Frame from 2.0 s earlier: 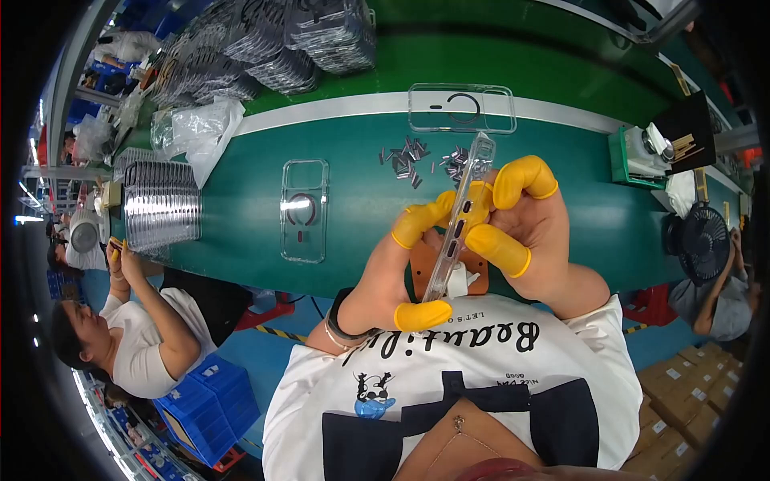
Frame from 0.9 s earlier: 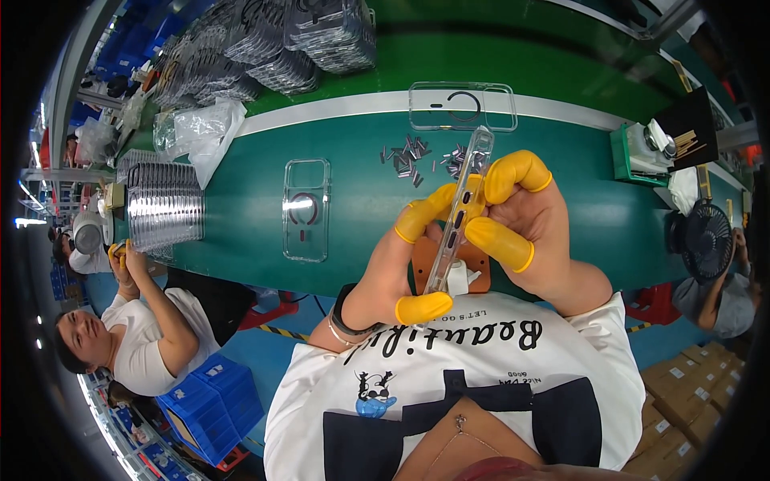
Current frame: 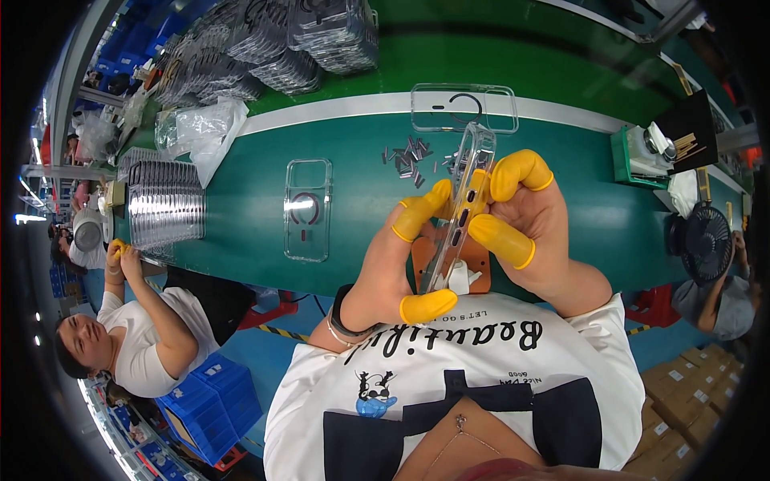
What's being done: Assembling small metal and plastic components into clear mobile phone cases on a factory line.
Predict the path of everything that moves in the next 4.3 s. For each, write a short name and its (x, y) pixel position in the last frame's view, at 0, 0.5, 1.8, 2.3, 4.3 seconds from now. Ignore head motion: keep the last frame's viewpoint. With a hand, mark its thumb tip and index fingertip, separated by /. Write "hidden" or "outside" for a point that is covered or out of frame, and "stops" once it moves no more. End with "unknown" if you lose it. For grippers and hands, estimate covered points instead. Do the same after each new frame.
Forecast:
clear phone case with magnetic ring: (458, 210) (438, 194) (431, 195) (410, 195) (307, 187)
left hand: (454, 295)/(438, 194) (456, 276)/(399, 178) (439, 280)/(425, 185) (425, 277)/(402, 182) (331, 215)/(290, 189)
right hand: (478, 232)/(498, 188) (478, 232)/(504, 191) (480, 223)/(477, 189) (483, 214)/(479, 189) (519, 178)/(511, 152)

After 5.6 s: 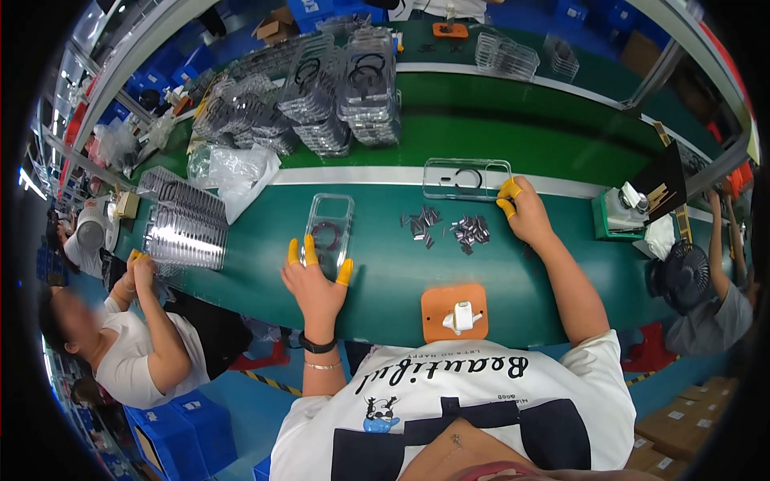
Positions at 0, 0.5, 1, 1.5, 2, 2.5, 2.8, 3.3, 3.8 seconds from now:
clear phone case with black ring: (467, 179) (426, 236) (402, 165) (366, 69) (365, 75) (365, 75) (376, 77) (412, 79) (462, 107)
stack of clear phone cases: (369, 96) (369, 96) (369, 96) (369, 96) (369, 96) (362, 98) (375, 95) (408, 95) (462, 130)
left hand: (344, 264)/(308, 240) (412, 291)/(394, 232) (394, 226)/(373, 169) (377, 97)/(343, 82) (341, 127)/(345, 131) (339, 141)/(354, 136) (355, 130)/(369, 125) (373, 124)/(392, 118) (405, 129)/(430, 138)
right hand: (503, 204)/(504, 198) (479, 255)/(475, 245) (481, 200)/(489, 160) (428, 145)/(423, 120) (418, 80)/(414, 82) (387, 77)/(385, 74) (401, 80)/(398, 78) (458, 84)/(450, 93) (523, 139)/(514, 136)

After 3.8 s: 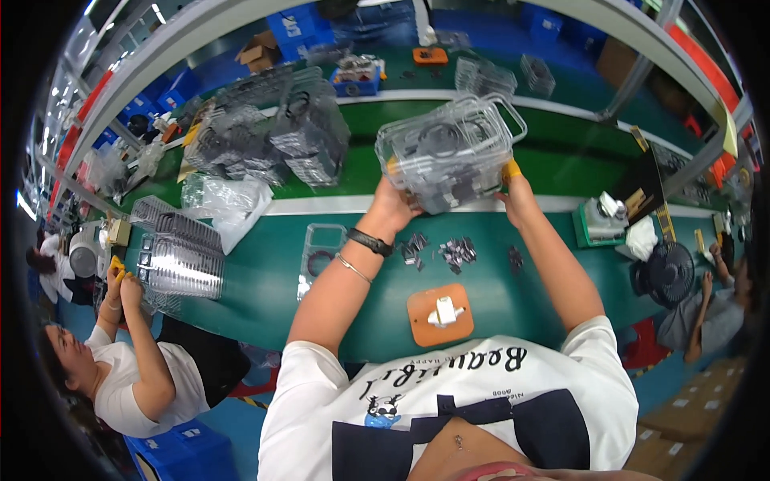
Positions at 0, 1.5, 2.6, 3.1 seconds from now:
clear phone case with black ring: (449, 137) (462, 163) stops
stack of clear phone cases: (449, 159) (459, 184) stops
left hand: (395, 158)/(418, 165) (378, 188)/(386, 182) (435, 319)/(446, 298) (446, 338)/(450, 314)
right hand: (506, 161)/(497, 158) (533, 192)/(534, 174) (565, 180)/(568, 151) (557, 179)/(559, 151)

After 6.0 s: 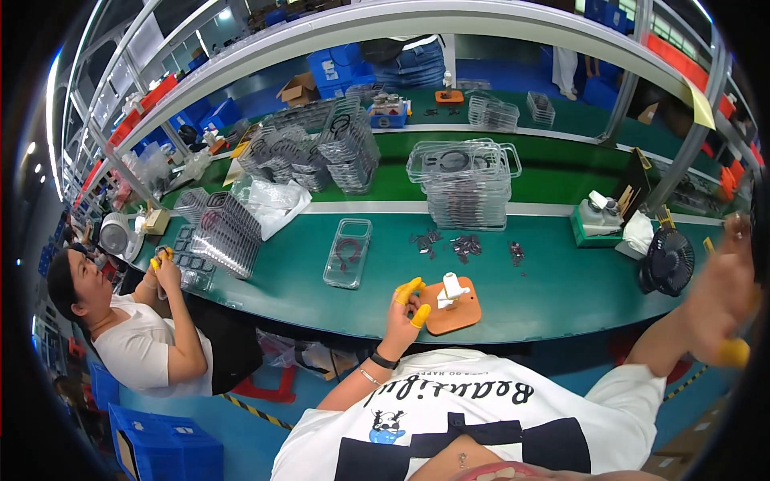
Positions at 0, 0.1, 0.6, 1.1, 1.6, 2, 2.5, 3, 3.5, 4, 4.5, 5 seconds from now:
clear phone case with black ring: (461, 159) (461, 159) (461, 159) (461, 159) (461, 159) (461, 159) (461, 159) (461, 159) (456, 158) (463, 144) (481, 155) (481, 155)
left hand: (429, 307)/(419, 282) (427, 307)/(418, 283) (426, 335)/(426, 312) (417, 333)/(416, 306) (406, 317)/(397, 295) (412, 315)/(398, 291) (417, 312)/(404, 287) (414, 315)/(402, 289) (414, 320)/(402, 295) (411, 317)/(403, 297) (416, 313)/(409, 291) (414, 312)/(409, 293)

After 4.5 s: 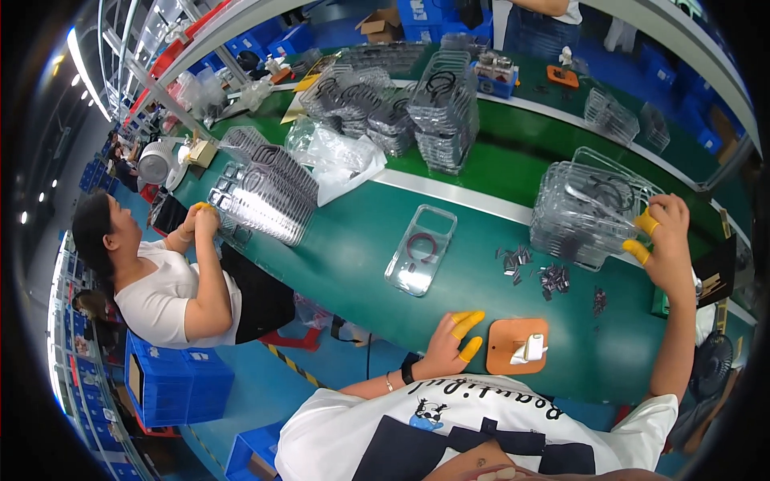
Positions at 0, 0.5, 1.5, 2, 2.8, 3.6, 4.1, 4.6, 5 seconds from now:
clear phone case with black ring: (615, 189) (613, 188) (612, 194) (623, 188) (476, 335) (496, 321) (512, 315) (519, 309) (513, 305)
left hand: (479, 340)/(481, 314) (477, 337)/(479, 315) (477, 338)/(480, 317) (476, 338)/(478, 317) (435, 308)/(472, 312) (465, 316)/(478, 299) (477, 325)/(481, 307) (485, 323)/(487, 310) (479, 317)/(483, 306)
right hand: (636, 242)/(645, 224) (627, 245)/(639, 235) (635, 242)/(643, 230) (644, 241)/(652, 219) (529, 369)/(532, 348) (550, 349)/(557, 324) (558, 315)/(568, 272) (552, 312)/(548, 299) (550, 301)/(543, 294)

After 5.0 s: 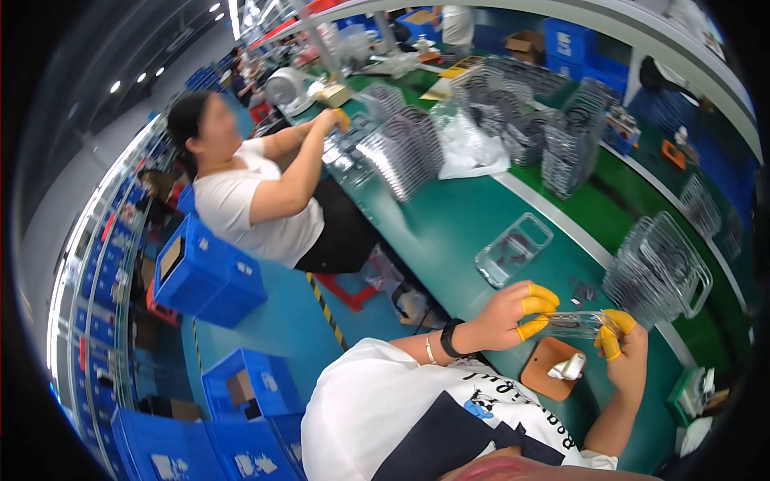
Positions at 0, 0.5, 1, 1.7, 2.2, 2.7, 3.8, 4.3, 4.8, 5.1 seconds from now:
clear phone case with black ring: (573, 322) (576, 337) (585, 328) (588, 309) (592, 313) (611, 307) (555, 323) (563, 317) stops
left hand: (544, 319)/(552, 309) (437, 241)/(408, 203) (320, 167)/(316, 144) (233, 257)/(229, 237) unknown
right hand: (602, 331)/(599, 323) (628, 315)/(619, 321) (625, 311)/(616, 311) (633, 302)/(624, 294) (640, 303)/(632, 293) (649, 312)/(650, 293) (582, 335)/(588, 319) (600, 330)/(604, 319) (594, 334)/(601, 322) (591, 335)/(598, 323)

